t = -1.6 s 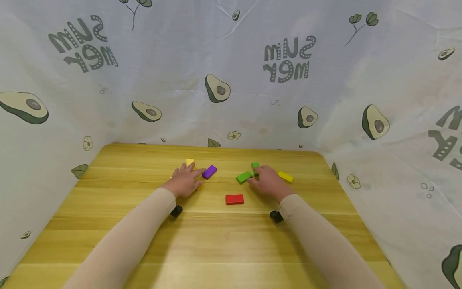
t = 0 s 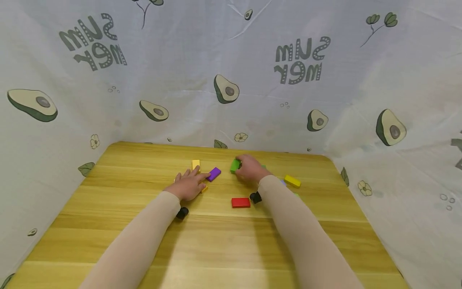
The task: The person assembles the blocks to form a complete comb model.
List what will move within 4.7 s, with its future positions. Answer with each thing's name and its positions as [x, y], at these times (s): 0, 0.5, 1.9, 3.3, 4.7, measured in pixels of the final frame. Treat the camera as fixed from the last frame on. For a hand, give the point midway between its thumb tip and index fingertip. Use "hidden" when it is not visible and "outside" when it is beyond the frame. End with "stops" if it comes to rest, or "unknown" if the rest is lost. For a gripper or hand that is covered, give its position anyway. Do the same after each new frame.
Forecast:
green rectangular block: [264, 170] [264, 170] [265, 171] [263, 172] [234, 179]
right hand: [245, 165] [240, 164] [273, 171] [273, 173] [244, 180]

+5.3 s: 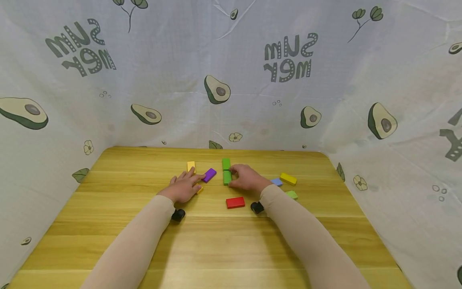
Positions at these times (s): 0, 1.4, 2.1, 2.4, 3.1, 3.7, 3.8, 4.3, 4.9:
right hand: [236, 178] [234, 175] [241, 176] [246, 178] [248, 189] [245, 199] [245, 200] stops

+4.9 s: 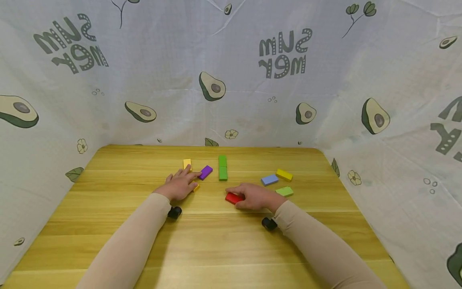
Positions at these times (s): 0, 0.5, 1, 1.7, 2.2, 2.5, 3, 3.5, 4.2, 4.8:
red rectangular block: [234, 198] [235, 201] [229, 193] [225, 191] stops
right hand: [239, 200] [244, 203] [236, 195] [235, 193] [234, 190] [234, 190] [234, 189] [234, 189] [234, 188] [242, 182]

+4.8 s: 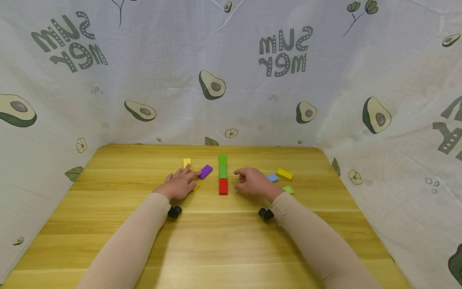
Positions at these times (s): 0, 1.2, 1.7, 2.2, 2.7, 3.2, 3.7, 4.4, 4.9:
small orange square block: [196, 186] [196, 186] [195, 186] [195, 186] [195, 187] [202, 194] [215, 204] [220, 202] [221, 200]
left hand: [207, 178] [205, 181] [201, 189] [203, 189] [203, 191] [209, 198] [223, 208] [227, 207] [227, 204]
right hand: [242, 182] [294, 198] stops

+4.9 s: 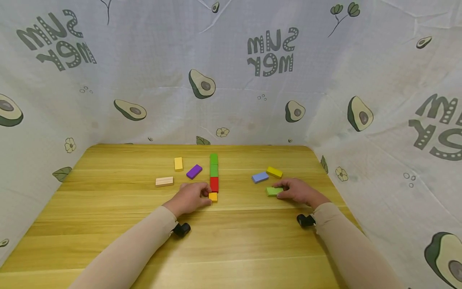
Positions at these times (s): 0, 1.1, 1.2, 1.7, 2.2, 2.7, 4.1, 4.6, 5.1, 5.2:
natural wood rectangular block: [165, 181] [165, 181] [165, 181] [165, 181] [165, 181] [165, 181] [165, 181] [167, 183] [181, 195] [185, 199]
left hand: [219, 200] [220, 199] [220, 199] [220, 199] [210, 187] [180, 176] [173, 181] [176, 184] [190, 198] [194, 202]

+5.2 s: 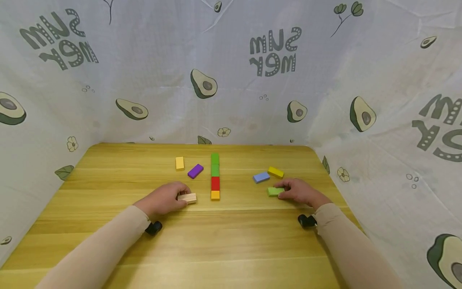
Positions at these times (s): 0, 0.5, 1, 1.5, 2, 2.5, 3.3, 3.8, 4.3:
natural wood rectangular block: [187, 198] [203, 209] [206, 211] [209, 214] [210, 214] [213, 210] stops
left hand: [195, 202] [212, 212] [217, 215] [216, 217] [217, 215] [219, 213] stops

